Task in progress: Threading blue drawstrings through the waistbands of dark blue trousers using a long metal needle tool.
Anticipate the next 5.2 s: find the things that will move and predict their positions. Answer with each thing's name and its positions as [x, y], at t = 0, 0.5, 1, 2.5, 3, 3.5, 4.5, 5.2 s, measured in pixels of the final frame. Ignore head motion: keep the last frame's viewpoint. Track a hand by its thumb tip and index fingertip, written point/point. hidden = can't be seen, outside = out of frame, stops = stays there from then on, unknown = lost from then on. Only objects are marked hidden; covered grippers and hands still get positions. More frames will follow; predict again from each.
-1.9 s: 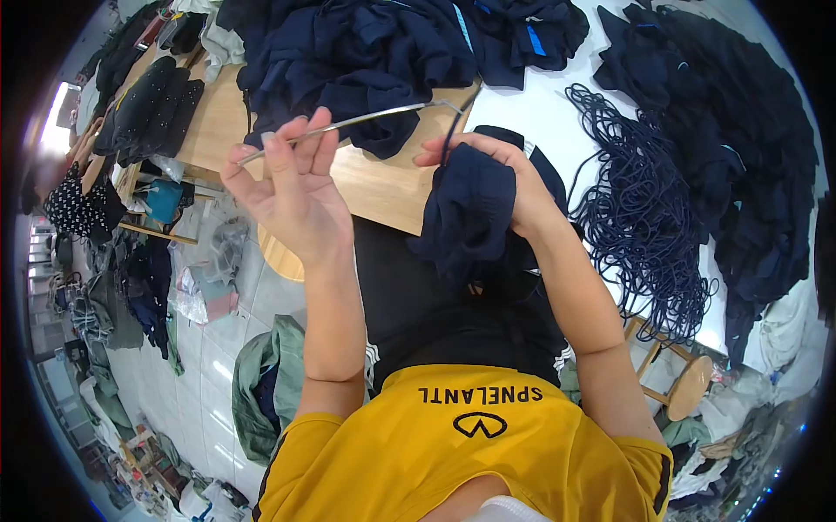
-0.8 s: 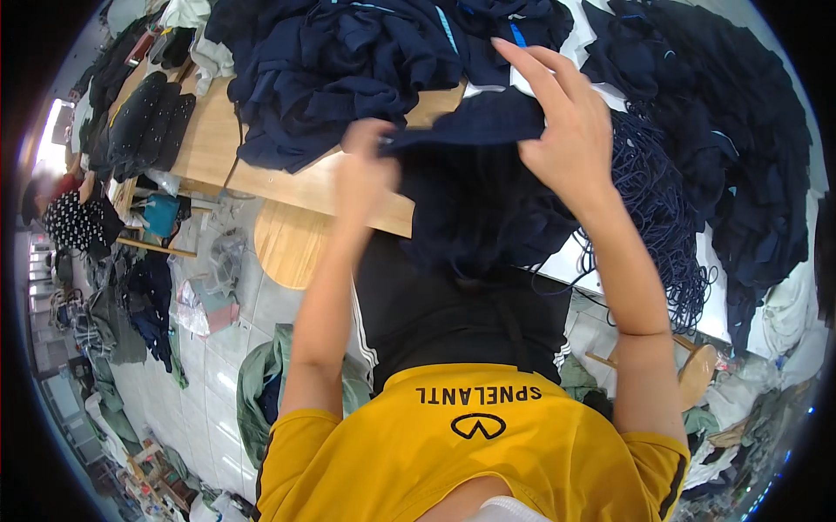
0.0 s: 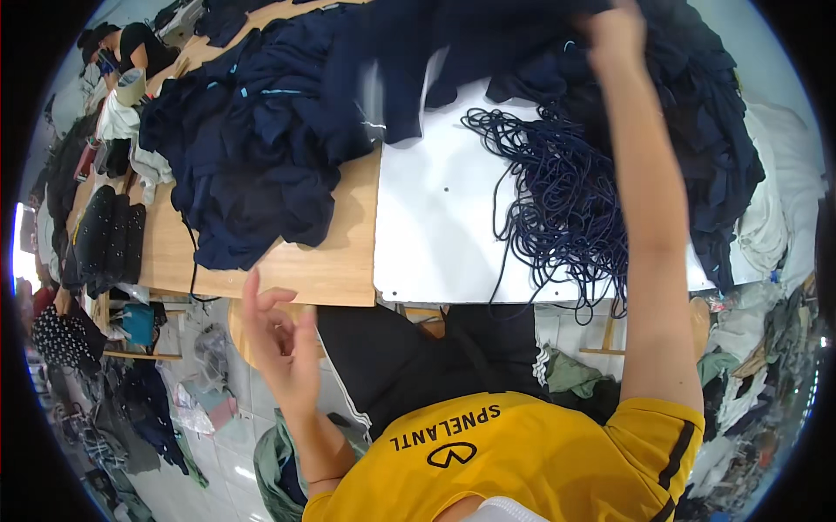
long metal threading needle: hidden hidden hidden [380, 294] [344, 303] [338, 296] [403, 269] [476, 213]
dark blue trousers: [483, 39] [599, 88] [599, 88] hidden hidden hidden hidden hidden
dark blue trousers with white stripe: hidden hidden hidden hidden hidden hidden [264, 220] [317, 261]
blue drawstring: hidden [506, 236] [459, 278] [442, 261] [448, 274] [416, 295] [431, 297] [486, 292]
left hand: [304, 316]/[256, 274] [352, 300]/[348, 273] [399, 303]/[433, 297] [377, 259]/[396, 263] [283, 283]/[299, 282] [271, 292]/[282, 284] [360, 234]/[361, 211] [444, 265]/[446, 257]
right hand: [564, 8]/outside [525, 204]/[535, 202] [440, 344]/[440, 340] [404, 314]/[389, 296] [498, 210]/[481, 209] [414, 293]/[406, 259] [424, 270]/[412, 250] [463, 255]/[483, 214]

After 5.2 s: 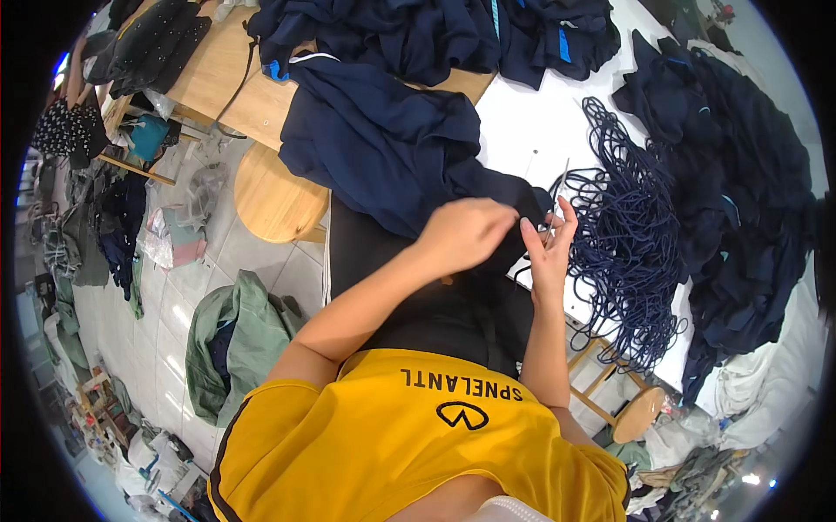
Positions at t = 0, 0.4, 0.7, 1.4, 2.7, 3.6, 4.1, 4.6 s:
long metal threading needle: [558, 196] [544, 219] [566, 192] [516, 228] hidden hidden hidden hidden
dark blue trousers with white stripe: [392, 144] [407, 161] [405, 164] [424, 191] [384, 159] [398, 178] [421, 181] [463, 207]
blue drawstring: [521, 271] hidden hidden hidden hidden hidden [532, 272] [530, 194]
left hand: [506, 224]/[509, 217] [452, 148]/[446, 116] [485, 170]/[494, 155] [496, 162]/[468, 151] [467, 214]/[465, 192] [446, 258]/[460, 247] [385, 140]/[401, 130] [482, 258]/[477, 251]
right hand: [524, 225]/[561, 200] [522, 225]/[546, 203] [543, 222]/[563, 201] [542, 264]/[539, 246] [468, 218]/[500, 178] [491, 250]/[494, 204] [537, 269]/[546, 242] [583, 231]/[589, 223]

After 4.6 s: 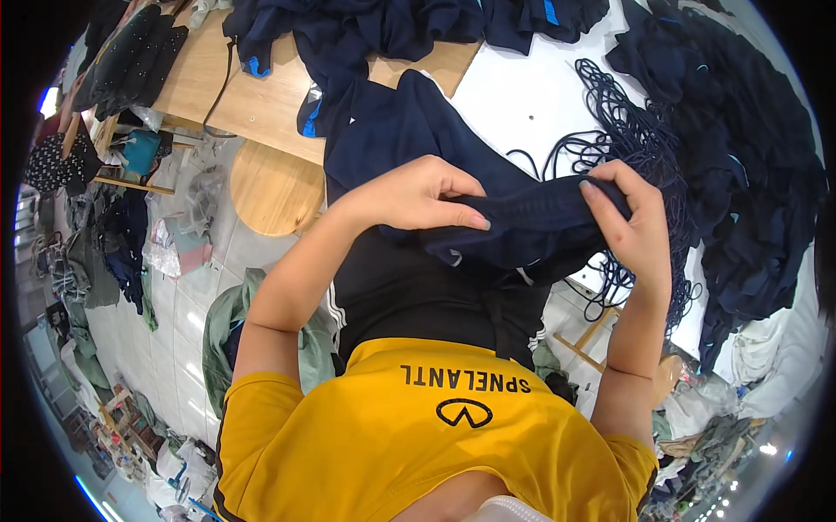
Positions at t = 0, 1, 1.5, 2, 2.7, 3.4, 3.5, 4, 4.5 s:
dark blue trousers with white stripe: [451, 176] [451, 185] [428, 158] [439, 190] [443, 182] [441, 185] [435, 187] [426, 175] [431, 187]
left hand: [481, 230]/[475, 224] [517, 201]/[488, 179] [505, 217]/[491, 210] [455, 127]/[460, 126] [448, 227]/[454, 215] [404, 200]/[409, 197] [409, 195]/[411, 194] [428, 181]/[437, 162] [413, 199]/[412, 173]
right hand: [586, 193]/[591, 185] [589, 195]/[591, 181] [539, 213]/[548, 151] [524, 233]/[610, 153] [598, 235]/[622, 245] [607, 229]/[623, 242] [592, 237]/[603, 228] [452, 247]/[457, 232] [525, 236]/[552, 254]

